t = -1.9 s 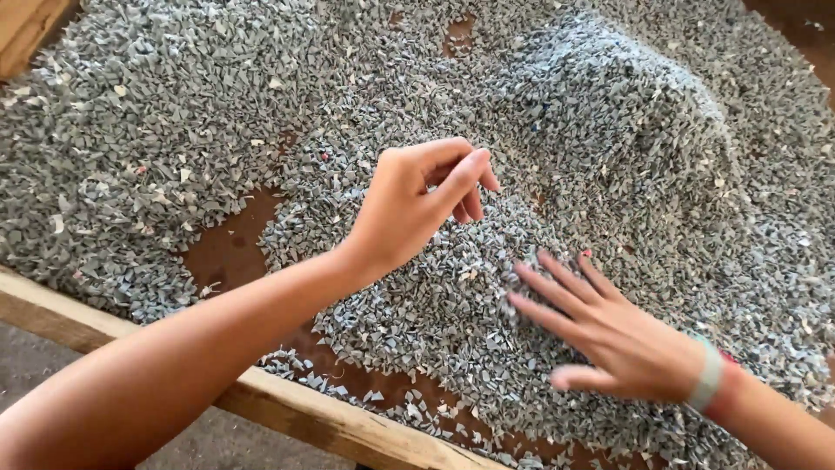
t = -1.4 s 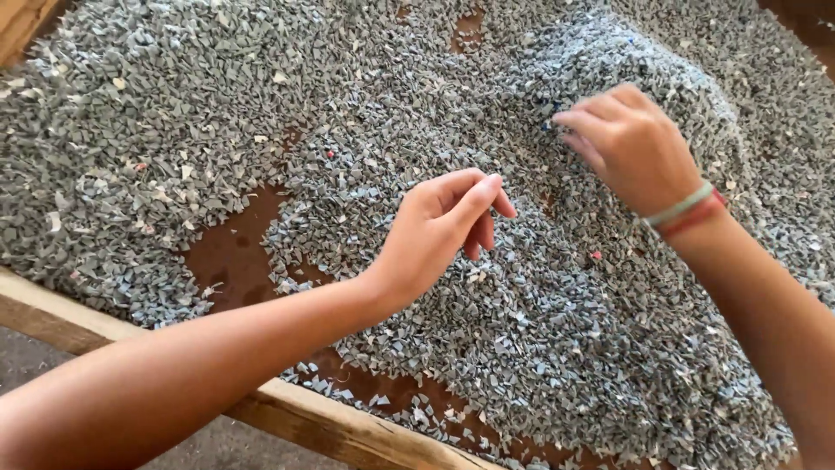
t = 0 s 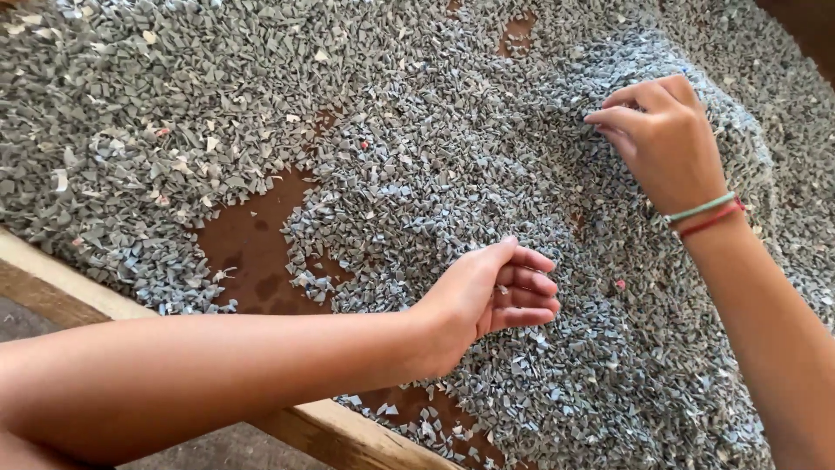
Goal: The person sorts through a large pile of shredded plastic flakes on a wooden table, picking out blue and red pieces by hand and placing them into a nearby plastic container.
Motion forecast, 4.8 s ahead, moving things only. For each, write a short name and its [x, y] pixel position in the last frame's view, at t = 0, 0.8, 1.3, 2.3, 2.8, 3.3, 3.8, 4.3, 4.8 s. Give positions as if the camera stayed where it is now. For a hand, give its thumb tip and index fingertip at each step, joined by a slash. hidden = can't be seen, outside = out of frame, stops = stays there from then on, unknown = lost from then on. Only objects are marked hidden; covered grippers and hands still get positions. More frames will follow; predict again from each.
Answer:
bunch of blue plastic flakes: [590, 121] [569, 214] [497, 310] [499, 304] [498, 305] [495, 299] [498, 308] [500, 315] [501, 317]
left hand: [514, 243]/[550, 271] [499, 237]/[545, 267] [511, 247]/[553, 282] [519, 248]/[559, 277] [516, 250]/[559, 278] [517, 253]/[555, 269] [532, 292]/[539, 313] [518, 259]/[552, 286] [520, 267]/[545, 286]
right hand: [596, 132]/[596, 122] [571, 216]/[572, 204] [605, 140]/[613, 125] [620, 135]/[615, 130] [590, 142]/[604, 128] [616, 145]/[616, 142] [518, 339]/[536, 331] [547, 333]/[558, 327] [525, 340]/[530, 314]

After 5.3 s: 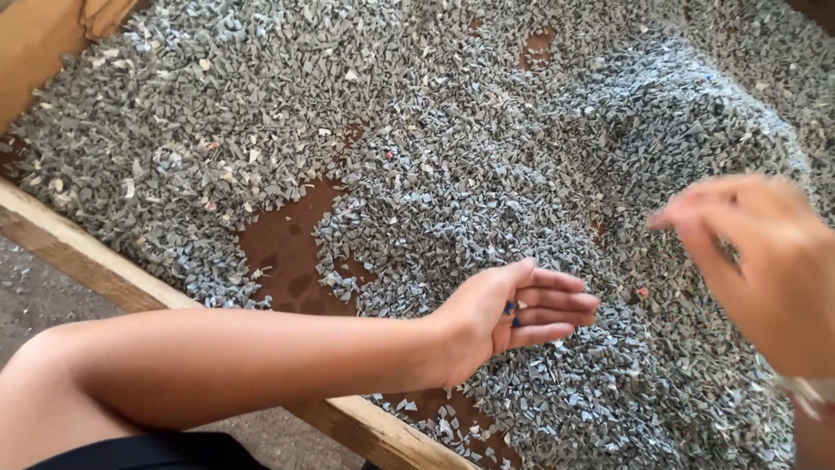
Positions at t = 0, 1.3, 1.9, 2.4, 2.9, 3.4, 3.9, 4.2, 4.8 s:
bunch of blue plastic flakes: [513, 313] [519, 339] [515, 328] [515, 328] [511, 334] [511, 327] [493, 253] [498, 253] [501, 264]
left hand: [528, 254]/[583, 289] [543, 282]/[593, 321] [540, 270]/[590, 309] [537, 270]/[590, 310] [539, 290]/[581, 314] [533, 275]/[581, 307] [503, 202]/[545, 212] [502, 194]/[555, 212] [515, 209]/[560, 228]
right hand: [668, 217]/[654, 219] [578, 168]/[574, 156] [547, 140]/[541, 123] [565, 152]/[569, 140] [598, 267]/[610, 253] [626, 288]/[626, 264] [608, 277]/[591, 254] [555, 307]/[555, 298] [564, 298]/[566, 280]

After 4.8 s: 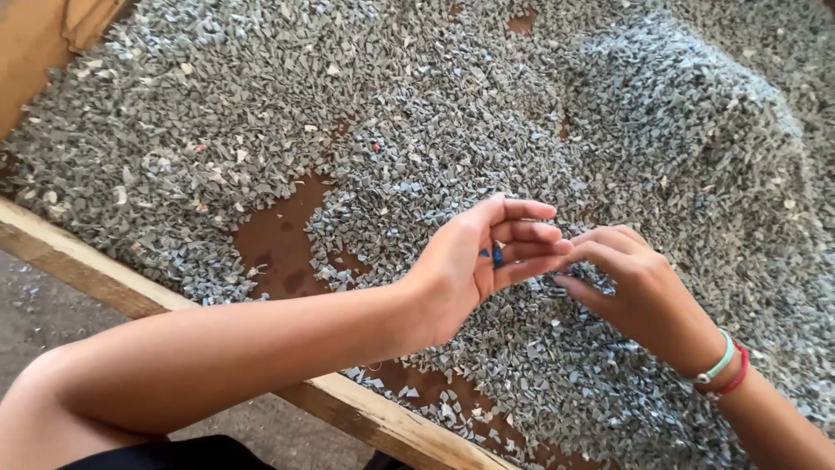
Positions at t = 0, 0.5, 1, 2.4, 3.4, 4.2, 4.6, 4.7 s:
bunch of blue plastic flakes: [493, 255] [498, 301] [503, 291] [513, 313] [509, 316] hidden hidden hidden
left hand: [503, 199]/[550, 215] [521, 261]/[549, 274] [517, 242]/[563, 262] [531, 259]/[578, 285] [522, 262]/[559, 286] [827, 315]/[818, 306] outside outside
right hand: [561, 286]/[561, 267] [550, 312]/[542, 294] [711, 305]/[681, 289] [618, 254]/[627, 241] [561, 306]/[557, 294] outside outside outside

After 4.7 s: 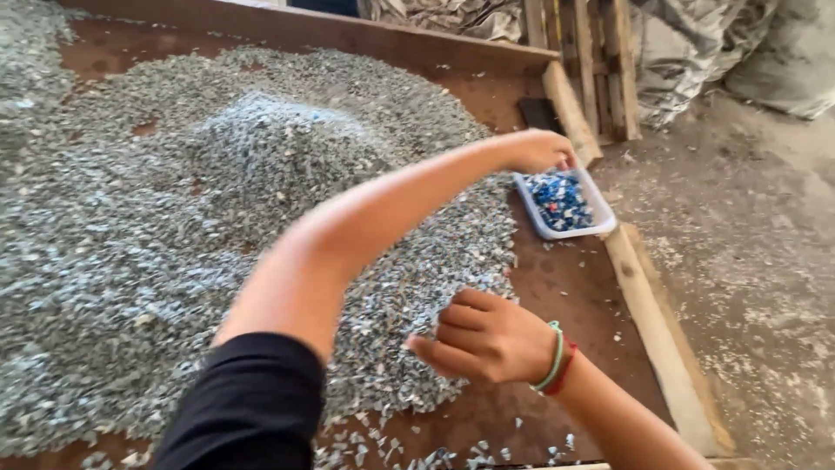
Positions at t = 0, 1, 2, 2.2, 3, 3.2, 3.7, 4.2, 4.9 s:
bunch of blue plastic flakes: hidden hidden [179, 99] [184, 100] [166, 95] [147, 102] [114, 194] [85, 242] [40, 317]
left hand: [568, 157]/[575, 165] [28, 201]/[20, 240] unknown
right hand: [423, 348]/[429, 340] [181, 140]/[223, 100] [189, 106]/[187, 103] [190, 100]/[184, 98] [172, 95]/[169, 95] [155, 104]/[157, 104] [136, 204]/[118, 195] outside/[1, 304] [144, 96]/[173, 89]

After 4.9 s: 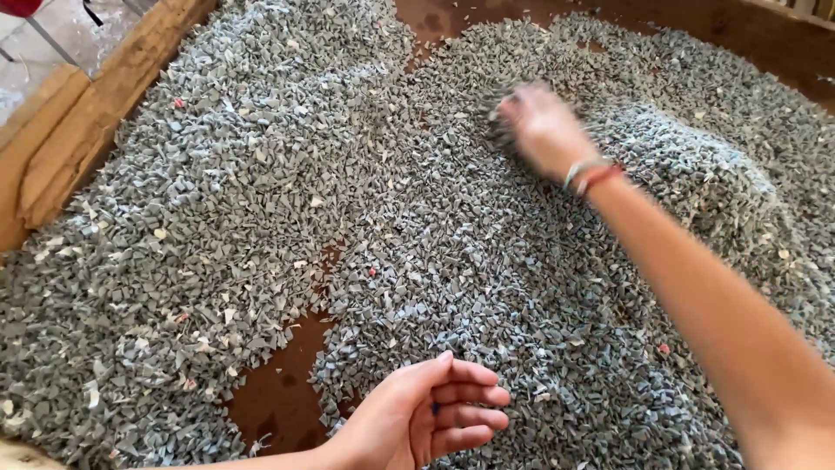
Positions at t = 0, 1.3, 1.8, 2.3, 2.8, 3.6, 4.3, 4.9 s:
left hand: [451, 355]/[494, 380] [460, 365]/[503, 396] [461, 366]/[504, 401] [464, 366]/[506, 404] [464, 368]/[506, 404] [462, 360]/[502, 400] [459, 360]/[502, 397] [455, 360]/[501, 394]
right hand: [499, 104]/[511, 91] [405, 204]/[404, 149] [581, 451]/[524, 403] [419, 220]/[393, 166] [460, 362]/[423, 271] [561, 151]/[558, 138] [571, 138]/[564, 128] [575, 151]/[584, 139]

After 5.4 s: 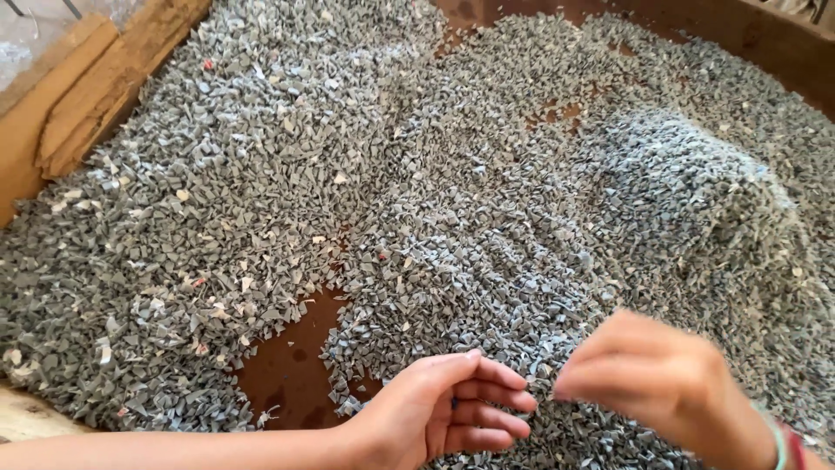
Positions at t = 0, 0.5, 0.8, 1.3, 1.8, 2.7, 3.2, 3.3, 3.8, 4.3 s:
bunch of blue plastic flakes: [454, 403] [456, 403] [457, 403] [458, 396] [457, 393] [450, 378] [453, 399] stops
left hand: [478, 353]/[521, 388] [471, 361]/[508, 378] [478, 354]/[518, 385] [481, 344]/[521, 380] [479, 343]/[523, 377] [467, 328]/[512, 344] [475, 340]/[528, 375] [474, 339]/[528, 374] stops
right hand: [577, 413]/[557, 392] [455, 414]/[468, 424] [547, 108]/[541, 95] [533, 92]/[533, 86] [571, 153]/[560, 153] [503, 389]/[478, 378] [741, 169]/[703, 166] [700, 182]/[675, 168] [533, 197]/[541, 149] outside/[565, 432]

